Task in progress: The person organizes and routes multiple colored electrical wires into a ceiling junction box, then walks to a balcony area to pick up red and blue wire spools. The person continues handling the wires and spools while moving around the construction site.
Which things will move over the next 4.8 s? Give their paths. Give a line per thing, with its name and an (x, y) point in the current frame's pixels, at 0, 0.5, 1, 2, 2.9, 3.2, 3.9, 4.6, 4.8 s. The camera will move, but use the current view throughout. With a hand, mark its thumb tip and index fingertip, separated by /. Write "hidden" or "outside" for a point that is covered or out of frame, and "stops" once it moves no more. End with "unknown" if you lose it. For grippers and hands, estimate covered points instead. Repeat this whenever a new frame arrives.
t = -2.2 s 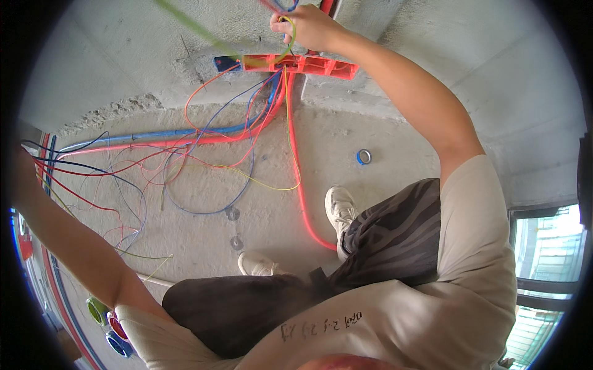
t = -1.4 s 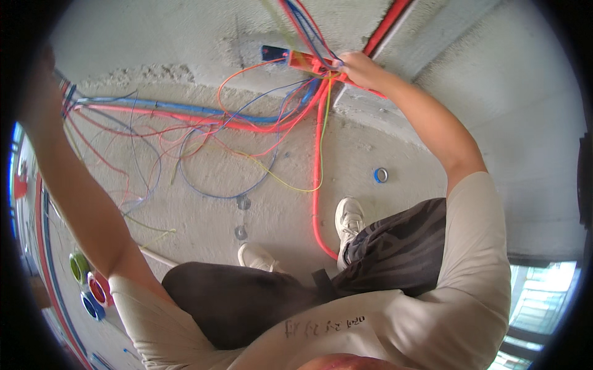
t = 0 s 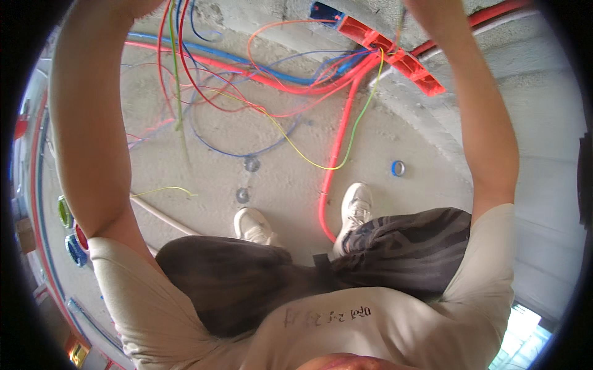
bundle of red, blue and yellow-green wires: (178, 23) outside hidden (478, 38) outside (331, 15) outside hidden hidden
right hand: outside outside outside outside outside (369, 21)/(366, 18) (389, 12)/(390, 13) (391, 8)/(390, 12) outside

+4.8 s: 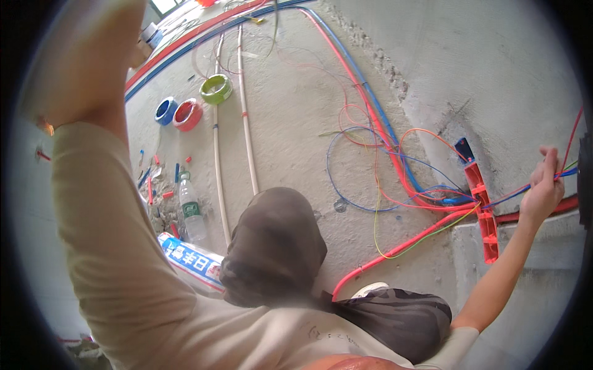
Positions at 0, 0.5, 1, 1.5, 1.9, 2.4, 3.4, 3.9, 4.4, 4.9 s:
bundle of red, blue and yellow-green wires: (567, 171) (501, 94) (450, 75) (494, 118) (484, 143) (465, 153) (461, 109) (453, 147) (438, 181) (445, 146)
left hand: outside (440, 35)/(433, 38) outside (503, 85)/(502, 80) (434, 112)/(452, 86) (445, 154)/(456, 134) outside (250, 50)/(303, 18) (386, 156)/(409, 136) (241, 39)/(284, 13)
right hand: (548, 150)/(537, 151) (514, 161)/(516, 162) (487, 177)/(487, 177) (498, 182)/(502, 177) (513, 173)/(514, 169) (487, 178)/(489, 165) (497, 178)/(502, 170) (494, 175)/(497, 170) (490, 187)/(492, 182) (490, 185)/(494, 181)

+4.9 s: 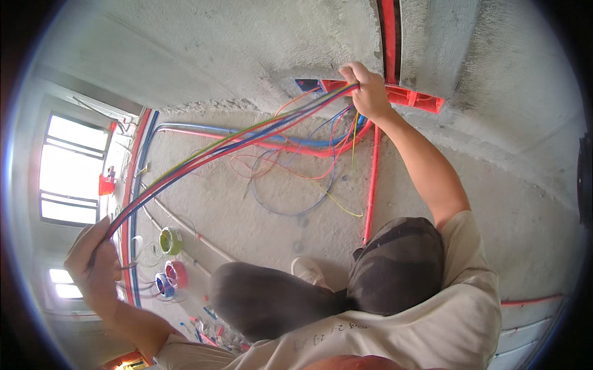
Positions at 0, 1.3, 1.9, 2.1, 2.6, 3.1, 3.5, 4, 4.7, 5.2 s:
bundle of red, blue and yellow-green wires: (227, 145) (227, 153) (228, 154) (240, 155) (285, 176) (374, 167) (328, 173) (309, 214) (312, 199) (277, 218)
left hand: (106, 246)/(103, 221) (110, 264)/(108, 237) (120, 270)/(110, 238) (149, 251)/(143, 215) (228, 293)/(238, 225) (307, 238)/(306, 178) (152, 337)/(177, 263) (213, 343)/(217, 290) (188, 340)/(194, 271) (197, 350)/(202, 285)
right hand: (347, 76)/(343, 70) (342, 77)/(337, 71) (328, 78)/(321, 67) (342, 82)/(333, 73) (353, 102)/(360, 104) (386, 108)/(385, 106) (386, 93)/(391, 94) (378, 97)/(378, 104) (382, 103)/(375, 112) (380, 103)/(383, 106)

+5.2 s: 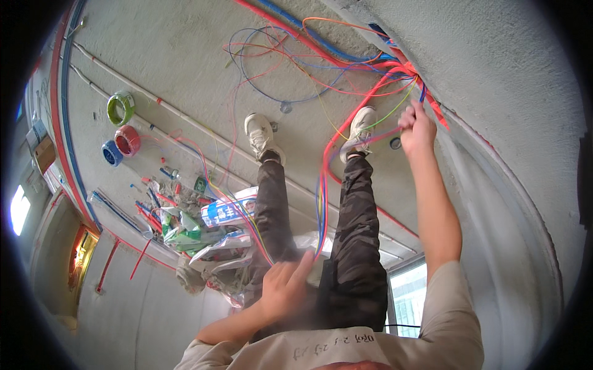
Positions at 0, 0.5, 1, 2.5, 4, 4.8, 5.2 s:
bundle of red, blue and yellow-green wires: (324, 185) (355, 188) (351, 224) (348, 194) (333, 203) (343, 212) (349, 210)
left hand: (299, 281)/(310, 257) (290, 275)/(298, 253) (255, 310)/(251, 291) (270, 288)/(275, 270) (265, 299)/(264, 280) (276, 301)/(279, 283) (285, 298)/(289, 281)
right hand: (419, 101)/(419, 107) (419, 92)/(422, 99) (429, 112)/(426, 111) (423, 92)/(423, 94) (422, 99)/(420, 103) (428, 106)/(422, 107) (429, 107)/(423, 107)

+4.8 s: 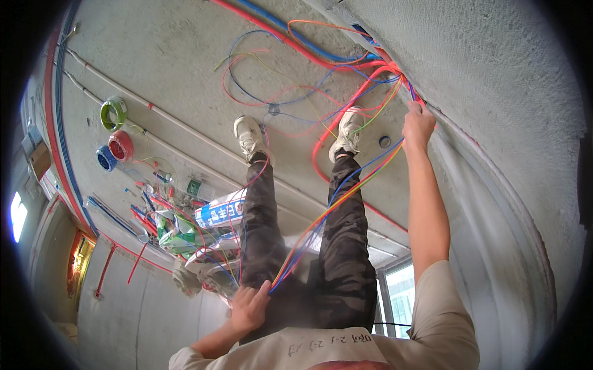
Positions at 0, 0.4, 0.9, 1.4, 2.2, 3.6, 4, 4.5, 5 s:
bundle of red, blue and yellow-green wires: (329, 211) (335, 209) (337, 212) (341, 220) (343, 215) (305, 219) (305, 211) (314, 213) (319, 207)
left hand: (268, 299)/(269, 282) (276, 296)/(279, 280) (273, 296)/(275, 280) (274, 301)/(277, 285) (260, 283)/(260, 270) (191, 256)/(192, 253) (173, 245)/(173, 234) (199, 259)/(195, 257) (197, 256)/(191, 260)
right hand: (414, 103)/(407, 104) (415, 104)/(409, 104) (418, 110)/(411, 107) (416, 118)/(415, 109) (426, 119)/(421, 111) (421, 144)/(421, 130) (437, 144)/(435, 131) (434, 144)/(433, 130) (426, 140)/(425, 125)

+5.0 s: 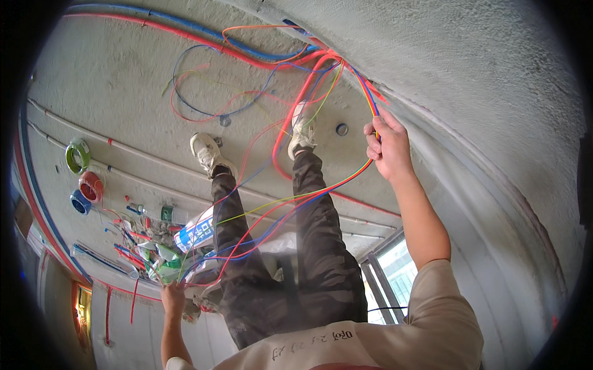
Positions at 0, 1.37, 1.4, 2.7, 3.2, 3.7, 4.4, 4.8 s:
bundle of red, blue and yellow-green wires: (283, 208) (283, 206) (283, 206) (270, 200) (240, 207) (260, 241) (286, 235) (297, 263)
left hand: (183, 282)/(179, 287) (188, 282)/(182, 273) (188, 282)/(183, 274) (165, 281)/(170, 291) (140, 284)/(138, 286) (175, 322)/(173, 309) (157, 303)/(152, 282) (181, 321)/(184, 312)
right hand: (376, 118)/(373, 104) (374, 121)/(372, 107) (374, 121)/(372, 107) (357, 125)/(360, 113) (314, 140)/(311, 142) (342, 155)/(347, 145) (382, 157)/(381, 146) (400, 154)/(397, 142)

